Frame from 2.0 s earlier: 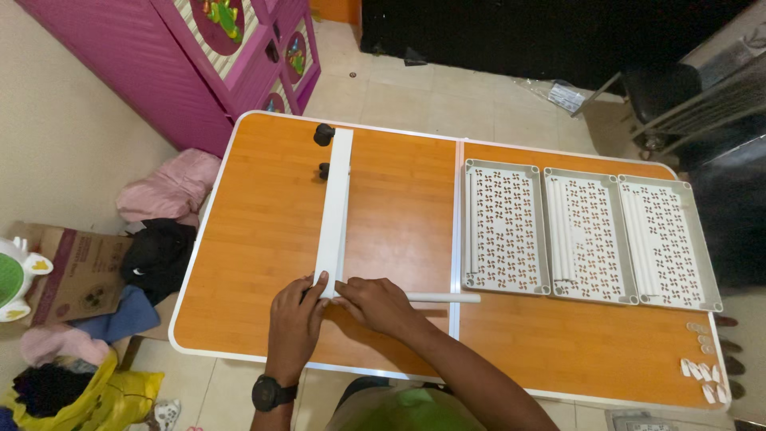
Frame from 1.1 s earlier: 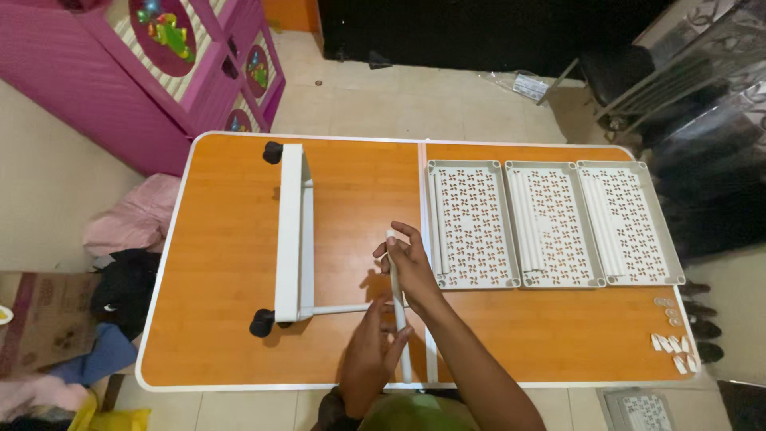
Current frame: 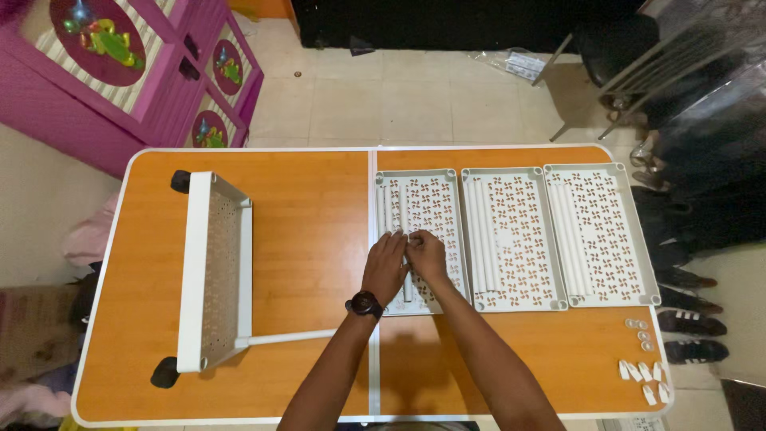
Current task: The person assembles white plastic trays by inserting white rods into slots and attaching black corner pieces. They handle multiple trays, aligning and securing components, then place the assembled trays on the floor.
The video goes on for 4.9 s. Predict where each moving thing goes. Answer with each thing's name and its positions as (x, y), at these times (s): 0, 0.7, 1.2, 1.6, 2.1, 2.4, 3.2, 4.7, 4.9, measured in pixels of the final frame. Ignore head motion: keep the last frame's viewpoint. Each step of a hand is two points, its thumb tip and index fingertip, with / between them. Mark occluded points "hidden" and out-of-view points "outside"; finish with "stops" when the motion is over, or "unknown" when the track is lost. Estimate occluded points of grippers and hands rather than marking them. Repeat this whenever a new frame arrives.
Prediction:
white perforated tray with wheels: (217, 271) (217, 271) (217, 271) (217, 271) (239, 272) (242, 264) (180, 340) stops
white plastic rod: (305, 335) (305, 335) (305, 335) (316, 348) (331, 344) (329, 350) (325, 405) (332, 395) (332, 390)
black caster wheel: (211, 223) (211, 223) (211, 223) (211, 223) (211, 223) (209, 222) (133, 311) (137, 362) (135, 363)
black caster wheel: (181, 181) (181, 181) (181, 181) (181, 181) (181, 181) (197, 179) (121, 269) (131, 274) (129, 274)
left hand: (404, 267)/(405, 237) (402, 255)/(401, 230) (381, 305)/(373, 278) (309, 387)/(294, 371) (252, 363)/(239, 349) (255, 363)/(244, 353) (202, 418)/(162, 397) (205, 414)/(190, 384) (201, 414)/(184, 387)
right hand: (408, 244)/(411, 237) (407, 240)/(409, 231) (405, 244)/(419, 235) (331, 328)/(328, 308) (275, 359)/(268, 344) (261, 365)/(260, 352) (211, 427)/(210, 404) (215, 427)/(227, 400) (213, 424)/(229, 399)

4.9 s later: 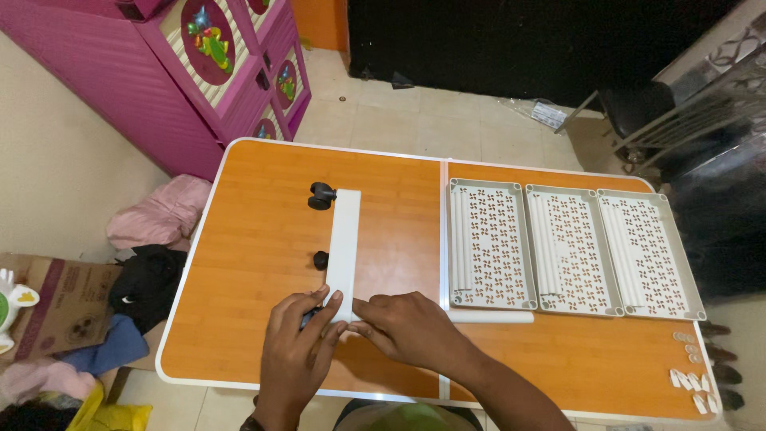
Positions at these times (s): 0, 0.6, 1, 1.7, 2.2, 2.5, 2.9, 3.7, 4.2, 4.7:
white perforated tray with wheels: (343, 256) (340, 257) (333, 259) (303, 258) (267, 249) (294, 264) (310, 257) (320, 257) (328, 257) (336, 255)
white plastic rod: (445, 315) (438, 325) (437, 355) (422, 359) (432, 356) (449, 324) (467, 279) (456, 234) (455, 236) (464, 232)
black caster wheel: (321, 260) (319, 262) (315, 259) (317, 295) (319, 312) (365, 311) (381, 298) (388, 297) (398, 295) (406, 292)
black caster wheel: (320, 196) (318, 197) (312, 198) (287, 189) hidden hidden hidden hidden hidden hidden
left hand: (340, 324)/(337, 295) (341, 325)/(334, 295) (342, 327)/(328, 298) (283, 307)/(274, 279) (189, 271)/(177, 252) (210, 289)/(209, 280) (235, 288)/(236, 282) (296, 289)/(281, 274) (347, 291)/(344, 277) (356, 300)/(351, 282)
right hand: (353, 330)/(359, 317) (371, 306)/(364, 288) (440, 288)/(439, 277) (416, 341)/(415, 332) (431, 334)/(426, 330) (452, 308)/(443, 301) (469, 272)/(472, 264) (453, 230)/(458, 225) (452, 231)/(460, 227) (467, 233)/(477, 229)

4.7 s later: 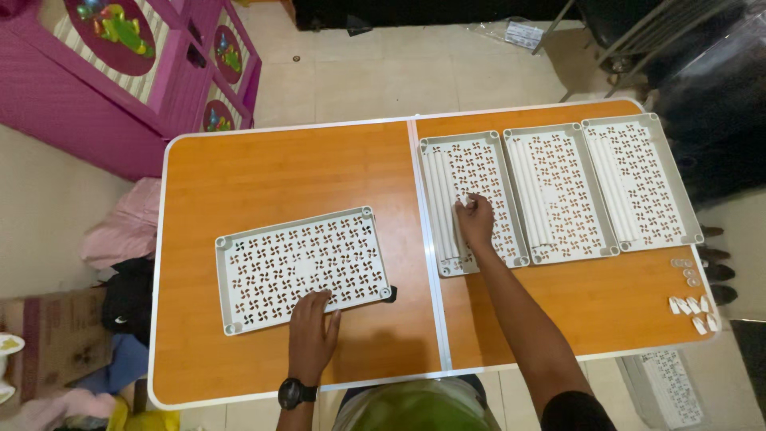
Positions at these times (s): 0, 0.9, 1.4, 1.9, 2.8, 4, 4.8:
white perforated tray with wheels: (304, 268) (291, 249) (283, 261) (248, 297) (228, 294) (219, 296) (225, 302)
white plastic rod: (452, 204) (428, 211) stops
black caster wheel: (391, 293) (378, 276) (382, 286) (366, 306) (357, 299) (350, 304) (364, 299)
left hand: (337, 312)/(328, 294) (333, 299)/(329, 282) (324, 295)/(323, 289) (286, 305)/(291, 287) (327, 292)/(332, 263) (323, 288)/(328, 274) (328, 283)/(332, 273)
right hand: (457, 203)/(468, 197) (368, 288)/(374, 264) (369, 291)/(375, 279) (351, 299)/(356, 297) (340, 293)/(351, 294) (336, 299)/(346, 293) (348, 292)/(353, 294)

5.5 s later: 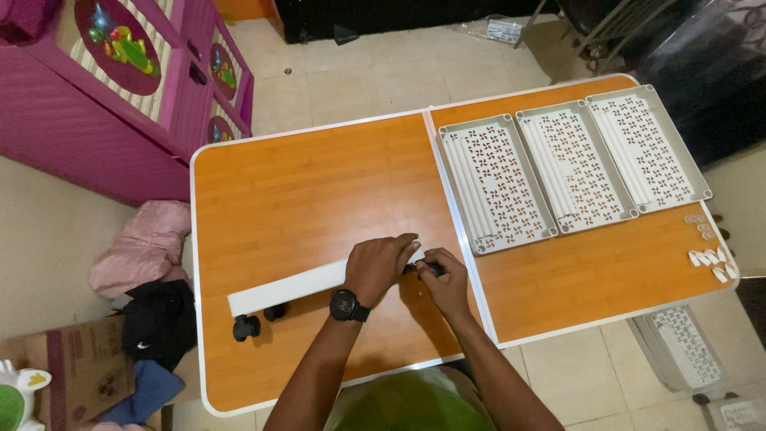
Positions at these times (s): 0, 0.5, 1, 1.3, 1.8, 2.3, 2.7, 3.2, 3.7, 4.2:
white perforated tray with wheels: (326, 279) (324, 281) (329, 298) (341, 326) (359, 326) (358, 332) (361, 333) (360, 332) (359, 335) (339, 322)
black caster wheel: (434, 268) (433, 268) (435, 265) (434, 265) (422, 272) (423, 276) (422, 277) (419, 279) (418, 279) (406, 331)
left hand: (418, 245)/(413, 241) (415, 245)/(412, 242) (411, 241)/(404, 246) (405, 251)/(399, 249) (404, 258)/(404, 258) (404, 259)/(399, 262) (405, 263)/(402, 264) (401, 262)/(397, 268) (400, 263)/(396, 269) (372, 244)/(368, 250)
right hand: (419, 264)/(422, 265) (417, 264)/(423, 266) (417, 260)/(419, 261) (416, 262)/(419, 260) (405, 273)/(407, 272) (403, 278)/(409, 277) (407, 283)/(418, 279) (408, 285)/(419, 279) (410, 286)/(419, 279) (398, 340)/(402, 336)

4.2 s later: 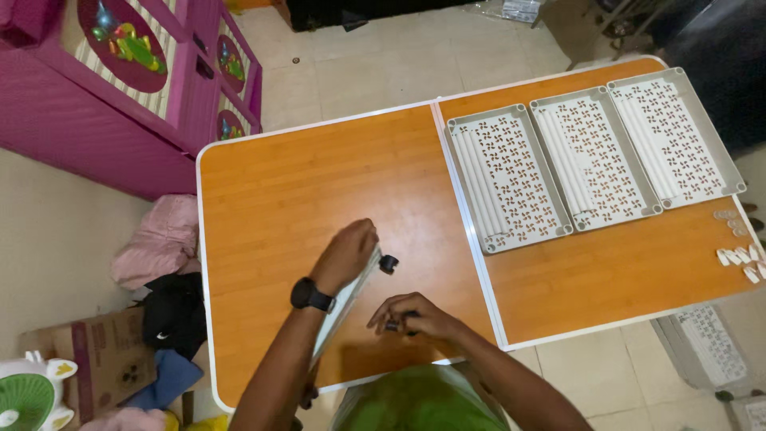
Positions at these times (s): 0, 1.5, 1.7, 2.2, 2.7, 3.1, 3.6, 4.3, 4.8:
white perforated tray with wheels: (339, 309) (343, 305) (342, 303) (337, 305) (336, 328) (325, 328) (307, 315) (323, 273) (328, 277)
black caster wheel: (405, 322) (417, 161) (417, 160) (410, 159) stops
black caster wheel: (388, 263) (385, 260) (385, 260) (385, 260) (389, 270) (393, 279) (392, 284) (407, 289) (405, 295)
left hand: (376, 233)/(371, 238) (376, 242)/(371, 245) (375, 241)/(371, 244) (370, 241)/(363, 230) (378, 271)/(358, 244) (327, 357)/(316, 311) (294, 317)/(288, 282) (310, 239)/(311, 226) (326, 238)/(325, 235)
right hand: (398, 330)/(402, 326) (409, 172)/(420, 167) (407, 171)/(423, 168) (399, 227)/(395, 195) (383, 285)/(381, 269) (382, 282)/(385, 273) (386, 286)/(400, 282) (397, 293)/(416, 289) (395, 301)/(414, 306)

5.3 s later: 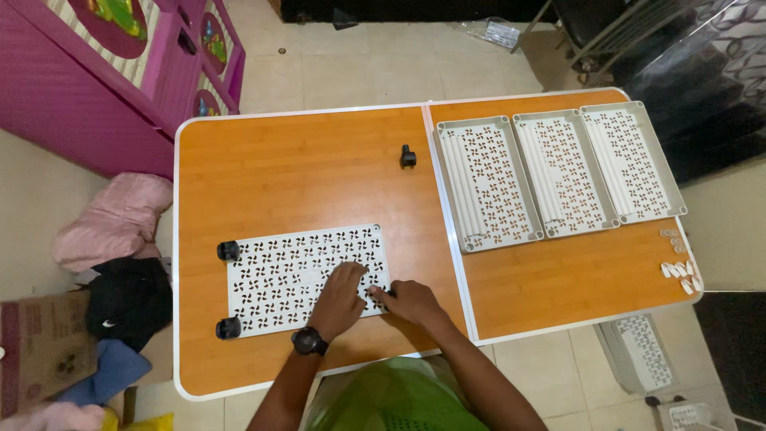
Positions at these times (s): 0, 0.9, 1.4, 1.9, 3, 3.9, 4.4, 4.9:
right hand: (370, 293)/(395, 301) (388, 317)/(386, 304) (384, 323)/(390, 307) (389, 323)/(390, 313) (389, 315)/(385, 306) (388, 316)/(382, 303) (388, 319)/(383, 312) (394, 321)/(391, 313)

